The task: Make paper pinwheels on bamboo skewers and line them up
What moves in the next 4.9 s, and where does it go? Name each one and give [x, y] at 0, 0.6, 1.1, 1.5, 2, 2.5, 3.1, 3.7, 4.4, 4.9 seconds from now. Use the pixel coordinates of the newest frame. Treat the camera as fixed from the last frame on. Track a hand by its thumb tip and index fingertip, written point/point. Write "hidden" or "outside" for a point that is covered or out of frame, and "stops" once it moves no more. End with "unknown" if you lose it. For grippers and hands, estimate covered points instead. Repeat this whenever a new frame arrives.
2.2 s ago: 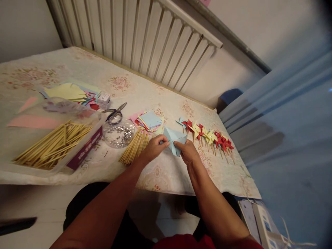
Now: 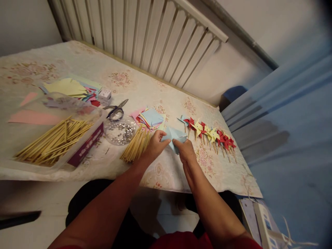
right hand: [173, 139]/[174, 140] [171, 137]/[171, 136] [169, 138]/[170, 136] [172, 138]/[174, 138] [172, 139]/[173, 139] [171, 139]/[173, 139] [178, 139]/[177, 139] [174, 152]/[171, 146] [172, 143]/[172, 147] [171, 143]/[172, 147]

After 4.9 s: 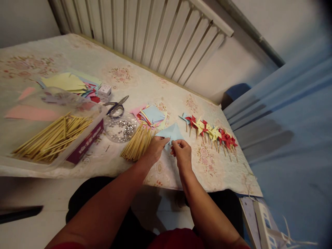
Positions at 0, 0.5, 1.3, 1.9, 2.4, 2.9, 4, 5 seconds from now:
light blue paper pinwheel: [171, 134] [170, 134] [171, 135] [171, 135] [176, 141] [177, 146] [177, 138] [174, 140]
left hand: [171, 139]/[170, 142] [171, 139]/[172, 142] [172, 140]/[172, 142] [173, 139]/[172, 142] [176, 145]/[177, 143] [176, 149]/[178, 148] [176, 141]/[175, 141] [173, 141]/[173, 140]
right hand: [173, 141]/[174, 145] [172, 140]/[174, 146] [173, 140]/[174, 146] [174, 142]/[175, 146] [183, 140]/[182, 142] [177, 148]/[177, 145] [178, 138]/[177, 136] [178, 140]/[177, 139]

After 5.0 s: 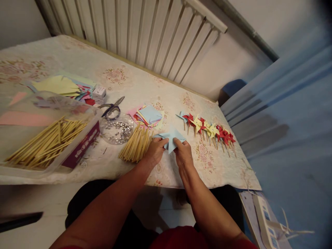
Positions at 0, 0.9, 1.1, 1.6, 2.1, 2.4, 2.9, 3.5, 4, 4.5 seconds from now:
light blue paper pinwheel: [171, 139] [173, 138] [173, 138] [173, 138] [173, 138] [172, 138] [174, 140] [175, 146] [176, 148] [178, 139]
left hand: [171, 140]/[170, 139] [171, 140]/[169, 142] [171, 140]/[170, 143] [171, 142]/[170, 144] [172, 141]/[169, 144] [172, 141]/[169, 144] [172, 141]/[171, 143] [176, 148]/[175, 148] [176, 151]/[176, 150] [168, 135]/[174, 139]
right hand: [175, 139]/[174, 138] [174, 146]/[172, 147] [175, 143]/[174, 147] [173, 143]/[174, 147] [172, 143]/[173, 147] [172, 143]/[172, 147] [185, 141]/[186, 142] [176, 145]/[176, 145] [176, 150]/[176, 149] [180, 139]/[181, 139]

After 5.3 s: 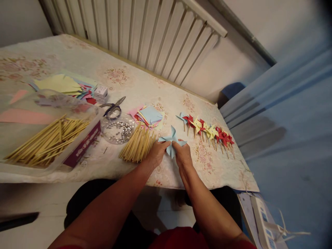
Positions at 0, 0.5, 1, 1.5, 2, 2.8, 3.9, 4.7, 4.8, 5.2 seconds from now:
right hand: [173, 141]/[174, 142] [177, 142]/[176, 141] [178, 153]/[175, 149] [175, 147]/[174, 149] [173, 144]/[174, 148] [173, 143]/[176, 148] stops

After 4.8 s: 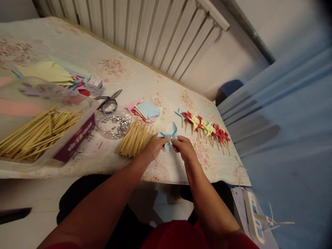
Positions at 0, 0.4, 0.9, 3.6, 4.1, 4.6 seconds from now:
right hand: [171, 139]/[175, 145] [171, 139]/[176, 145] [174, 139]/[176, 143] [109, 127]/[108, 128] [169, 134]/[169, 135] [177, 156]/[175, 159]

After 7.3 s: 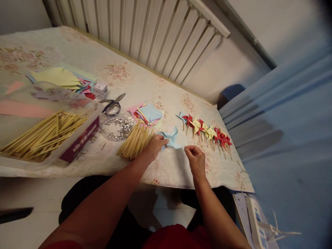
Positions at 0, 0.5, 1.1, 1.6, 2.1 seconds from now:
small silver thumbtack: [185, 148] [172, 142] hidden hidden hidden
right hand: [186, 149]/[185, 150] [174, 143]/[172, 145] [173, 143]/[172, 145] [173, 143]/[172, 145] [172, 143]/[175, 142]

